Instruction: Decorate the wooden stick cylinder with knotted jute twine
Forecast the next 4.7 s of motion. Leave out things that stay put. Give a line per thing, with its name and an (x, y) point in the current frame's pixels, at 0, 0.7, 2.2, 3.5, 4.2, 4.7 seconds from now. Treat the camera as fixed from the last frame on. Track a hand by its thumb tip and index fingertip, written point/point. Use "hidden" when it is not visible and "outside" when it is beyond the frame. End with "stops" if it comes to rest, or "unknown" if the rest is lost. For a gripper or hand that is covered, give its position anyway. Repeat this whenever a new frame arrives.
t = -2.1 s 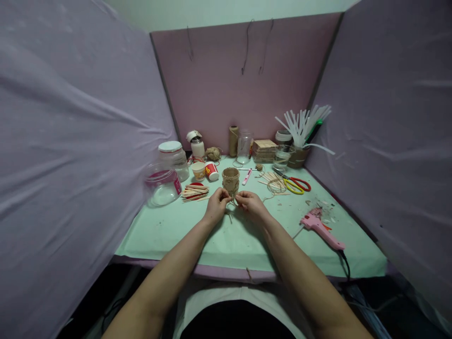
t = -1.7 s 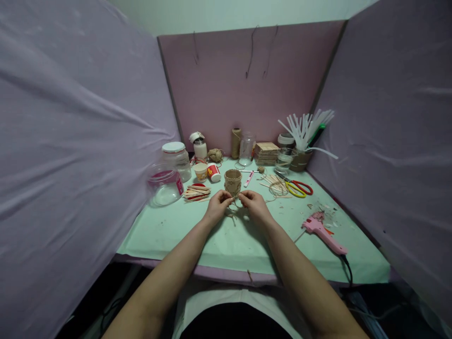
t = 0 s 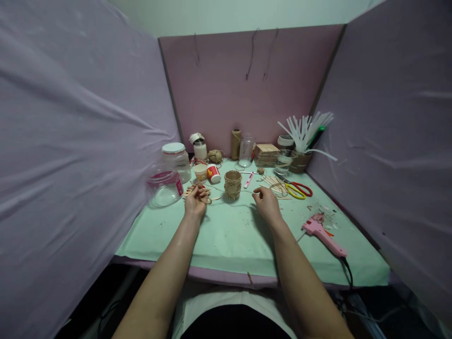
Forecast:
short length of jute twine: (215, 199) (228, 210) (231, 207) (237, 203) (239, 203) (239, 207)
left hand: (200, 185)/(199, 183) (233, 199)/(230, 197) (236, 201)/(235, 199) (240, 198)/(239, 194) (242, 197)/(241, 195) (241, 201)/(242, 202)
right hand: (254, 195)/(253, 193) (235, 200)/(234, 202) (234, 201)/(233, 201) (241, 193)/(241, 198) (243, 195)/(241, 198) (244, 201)/(242, 201)

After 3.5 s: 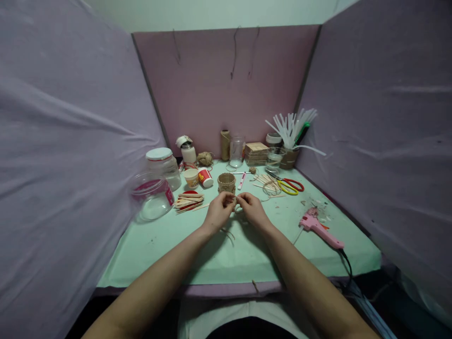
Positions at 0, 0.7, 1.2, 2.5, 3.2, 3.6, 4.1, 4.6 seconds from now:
left hand: (236, 202)/(235, 198) (239, 200)/(236, 198) (237, 204)/(238, 206) (238, 201)/(237, 201) (238, 202)/(238, 203) (240, 203)/(238, 206) (240, 203)/(237, 202) (243, 209)/(240, 207)
right hand: (237, 197)/(237, 201) (238, 198)/(237, 201) (240, 204)/(238, 204) (244, 204)/(242, 202) (242, 204)/(240, 206) (240, 206)/(240, 207) (241, 203)/(241, 206) (247, 199)/(247, 203)

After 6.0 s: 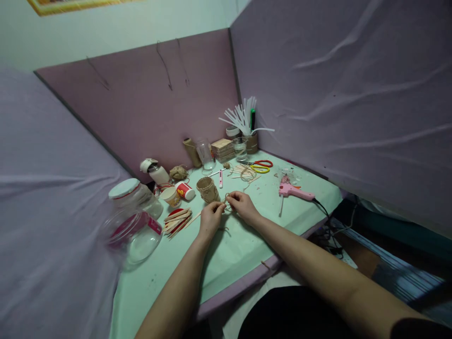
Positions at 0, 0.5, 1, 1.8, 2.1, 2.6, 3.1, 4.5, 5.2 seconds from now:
right hand: (226, 197)/(227, 201) (226, 202)/(227, 205) (226, 201)/(231, 205) (226, 202)/(227, 204) (230, 199)/(229, 202) (227, 198)/(229, 200) (232, 193)/(227, 204) (234, 196)/(236, 195) (228, 202)/(228, 205)

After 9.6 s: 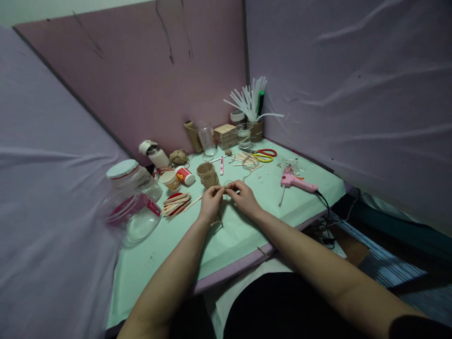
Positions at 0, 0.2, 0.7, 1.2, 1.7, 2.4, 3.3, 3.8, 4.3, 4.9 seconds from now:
right hand: (227, 189)/(227, 190) (228, 187)/(228, 189) (232, 185)/(232, 189) (234, 182)/(235, 186) (229, 186)/(230, 188) (232, 185)/(232, 188) (230, 186)/(230, 188) (230, 185)/(226, 187) (238, 183)/(234, 185) (228, 189)/(226, 189)

